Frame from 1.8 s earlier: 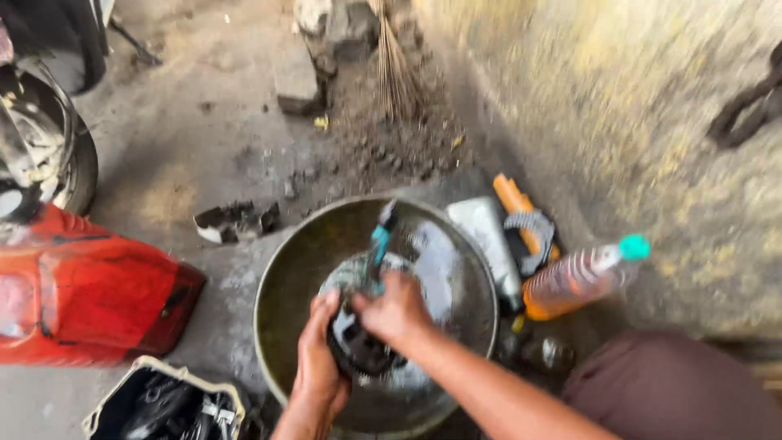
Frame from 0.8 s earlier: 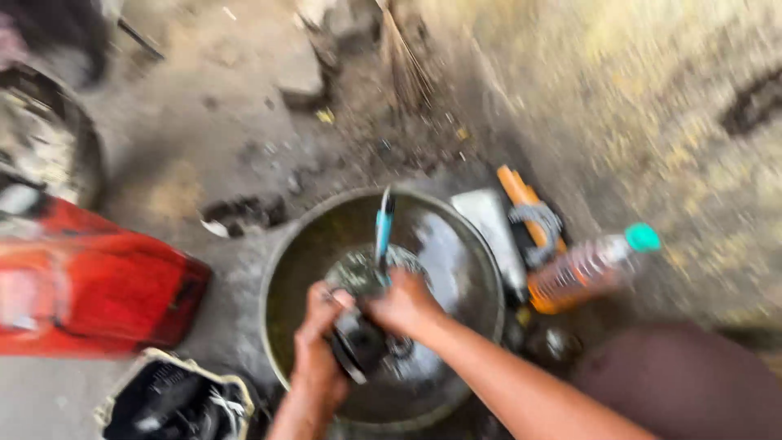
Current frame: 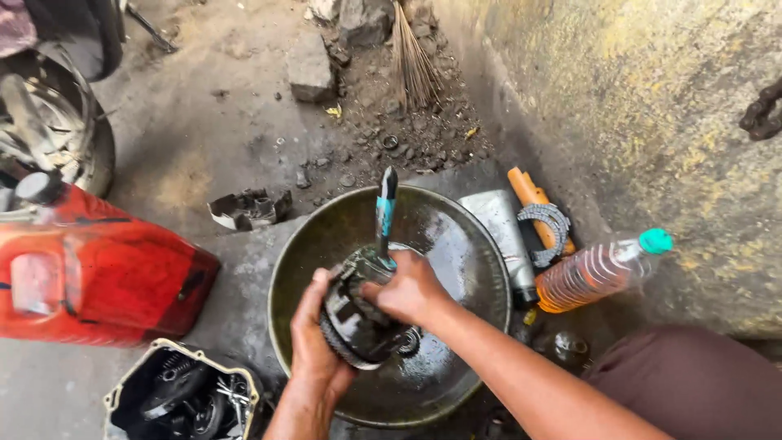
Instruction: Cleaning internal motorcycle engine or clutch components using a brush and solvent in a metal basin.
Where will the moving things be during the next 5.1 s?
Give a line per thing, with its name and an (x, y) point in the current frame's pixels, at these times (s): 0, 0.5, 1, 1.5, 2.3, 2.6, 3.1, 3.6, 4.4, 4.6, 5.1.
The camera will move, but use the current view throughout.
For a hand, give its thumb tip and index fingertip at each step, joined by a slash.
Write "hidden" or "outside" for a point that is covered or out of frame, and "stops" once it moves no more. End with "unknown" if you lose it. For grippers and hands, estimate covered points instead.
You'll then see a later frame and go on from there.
black geared clutch basket: (362, 320) (373, 323) (363, 325) (358, 316) (332, 316) (362, 310) (356, 314) (360, 315) (358, 312) (363, 307) (366, 315)
teal and black handled brush: (384, 232) (384, 237) (382, 252) (386, 254) (413, 288) (398, 273) (392, 319) (383, 325) (380, 325) (386, 320) (393, 273)
left hand: (312, 272)/(348, 266) (344, 289)/(366, 287) (330, 285)/(346, 270) (333, 294)/(347, 269) (296, 284)/(330, 282) (354, 286)/(352, 260) (344, 287)/(361, 269) (349, 280)/(363, 261) (342, 280)/(359, 275) (342, 271)/(362, 279) (347, 282)/(364, 278)
right hand: (366, 288)/(379, 270) (362, 276)/(376, 264) (370, 295)/(381, 283) (365, 294)/(379, 284) (408, 320)/(424, 303) (382, 314)/(385, 303) (379, 342)/(372, 321) (382, 340)/(362, 320) (389, 343)/(371, 316) (384, 342)/(379, 324) (381, 332)/(377, 313)

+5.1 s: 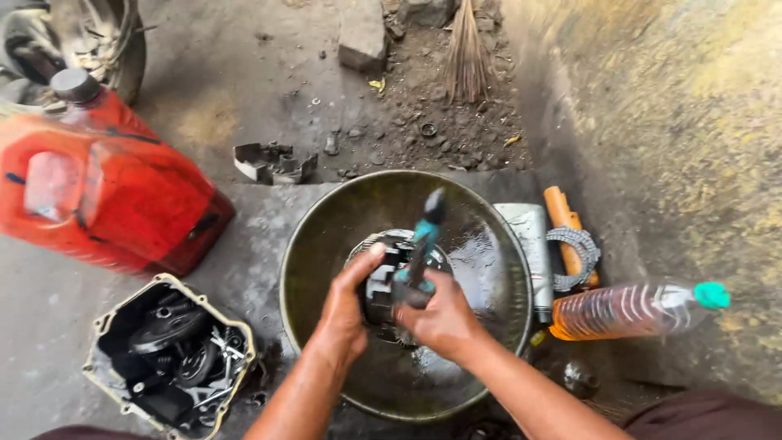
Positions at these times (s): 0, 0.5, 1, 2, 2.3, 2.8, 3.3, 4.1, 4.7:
black geared clutch basket: (389, 290) (401, 294) (357, 269) (378, 299) (372, 297) (391, 300) stops
teal and black handled brush: (419, 253) (449, 249) (438, 278) (418, 257) (409, 265) (441, 242) (437, 231) (443, 232) (454, 219)
left hand: (377, 251)/(393, 252) (382, 246)/(400, 250) (316, 236)/(362, 234) (358, 249)/(384, 257) (350, 248)/(391, 256) (380, 259)/(371, 261) (380, 264)/(369, 260) (386, 269)/(380, 262) (405, 278)/(397, 256)
right hand: (396, 310)/(394, 290) (407, 293)/(405, 273) (439, 284)/(447, 278) (380, 305)/(382, 288) (392, 295)/(415, 292) (405, 260)/(419, 257) (402, 263)/(418, 257) (411, 250)/(419, 246) (435, 249)/(437, 248)

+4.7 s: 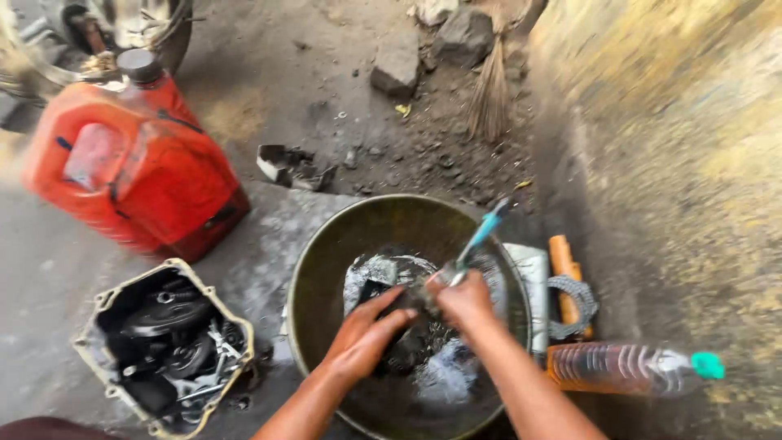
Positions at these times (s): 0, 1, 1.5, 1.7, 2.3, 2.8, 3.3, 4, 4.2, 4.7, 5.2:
black geared clutch basket: (401, 328) (409, 327) (407, 314) (394, 312) (402, 331) (403, 330) (410, 318) (390, 330) (398, 323) (409, 319) (402, 324)
teal and black handled brush: (464, 258) (469, 258) (462, 246) (455, 267) (463, 256) (461, 262) (463, 253) (451, 298) (477, 263) (466, 259) (454, 259)
left hand: (417, 308)/(408, 285) (399, 315)/(397, 291) (408, 320)/(397, 292) (370, 286)/(384, 282) (401, 309)/(397, 283) (403, 328)/(405, 297) (404, 322)/(400, 284) (373, 284)/(398, 291) (388, 281)/(384, 268) (414, 311)/(403, 278) (414, 325)/(403, 279)
right hand: (442, 284)/(443, 283) (426, 291)/(456, 290) (425, 276)/(441, 278) (428, 296)/(440, 293) (420, 289)/(430, 290) (426, 290)/(443, 289) (427, 280)/(443, 276) (431, 322)/(448, 315) (425, 288)/(435, 289) (426, 284)/(432, 282) (432, 285)/(447, 280)

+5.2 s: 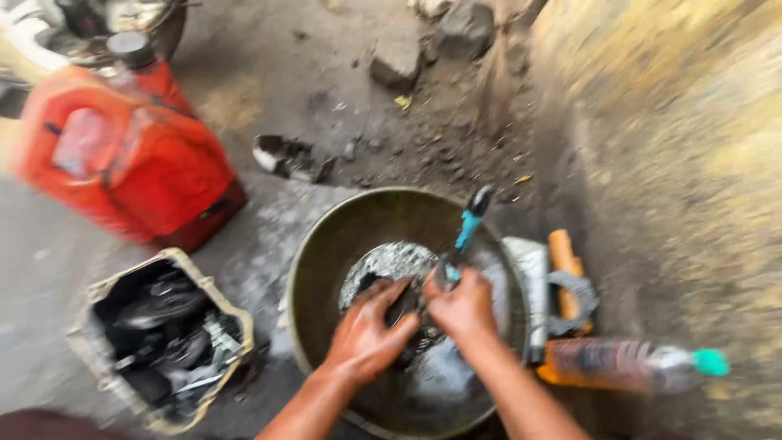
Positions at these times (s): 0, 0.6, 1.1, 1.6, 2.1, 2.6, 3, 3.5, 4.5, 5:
black geared clutch basket: (403, 318) (386, 305) (403, 316) (409, 319) (407, 322) (400, 316) (402, 320) (404, 329) (398, 329) (390, 317)
teal and black handled brush: (456, 253) (447, 294) (457, 247) (468, 251) (466, 255) (477, 260) (469, 259) (461, 256) (450, 251) (446, 300)
left hand: (416, 318)/(405, 272) (365, 263)/(393, 269) (398, 290)/(402, 270) (418, 305)/(410, 279) (418, 317)/(415, 283) (398, 287)/(389, 265) (376, 273)/(384, 269) (405, 318)/(397, 290) (411, 326)/(403, 290) (357, 270)/(393, 271)
right hand: (434, 279)/(448, 274) (433, 304)/(448, 299) (425, 273)/(449, 266) (441, 278)/(458, 279) (435, 272)/(446, 270) (448, 274)/(454, 286) (441, 294)/(446, 293) (428, 277)/(437, 279) (425, 280)/(431, 280) (433, 309)/(446, 308)

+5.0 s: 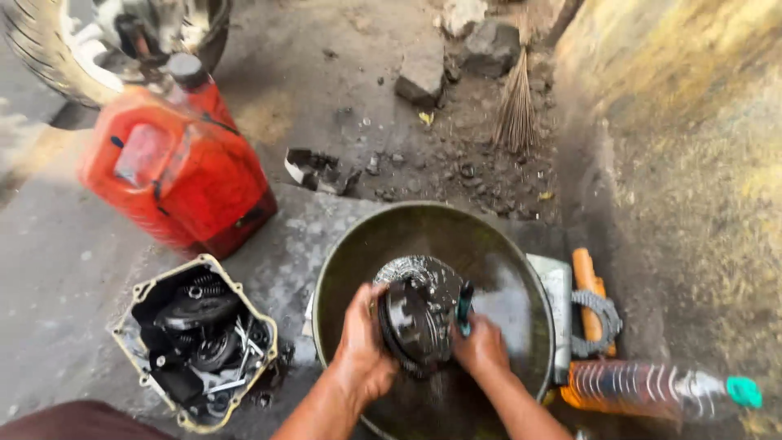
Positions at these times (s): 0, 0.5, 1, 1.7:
teal and black handled brush: (464, 313) (489, 260) (475, 271) (481, 285)
left hand: (381, 279)/(415, 282) (431, 338)/(428, 297) (425, 342)/(425, 295) (410, 299)/(399, 255)
right hand: (451, 322)/(464, 321) (447, 299)/(456, 294) (447, 298)/(458, 296) (454, 298)/(487, 301)

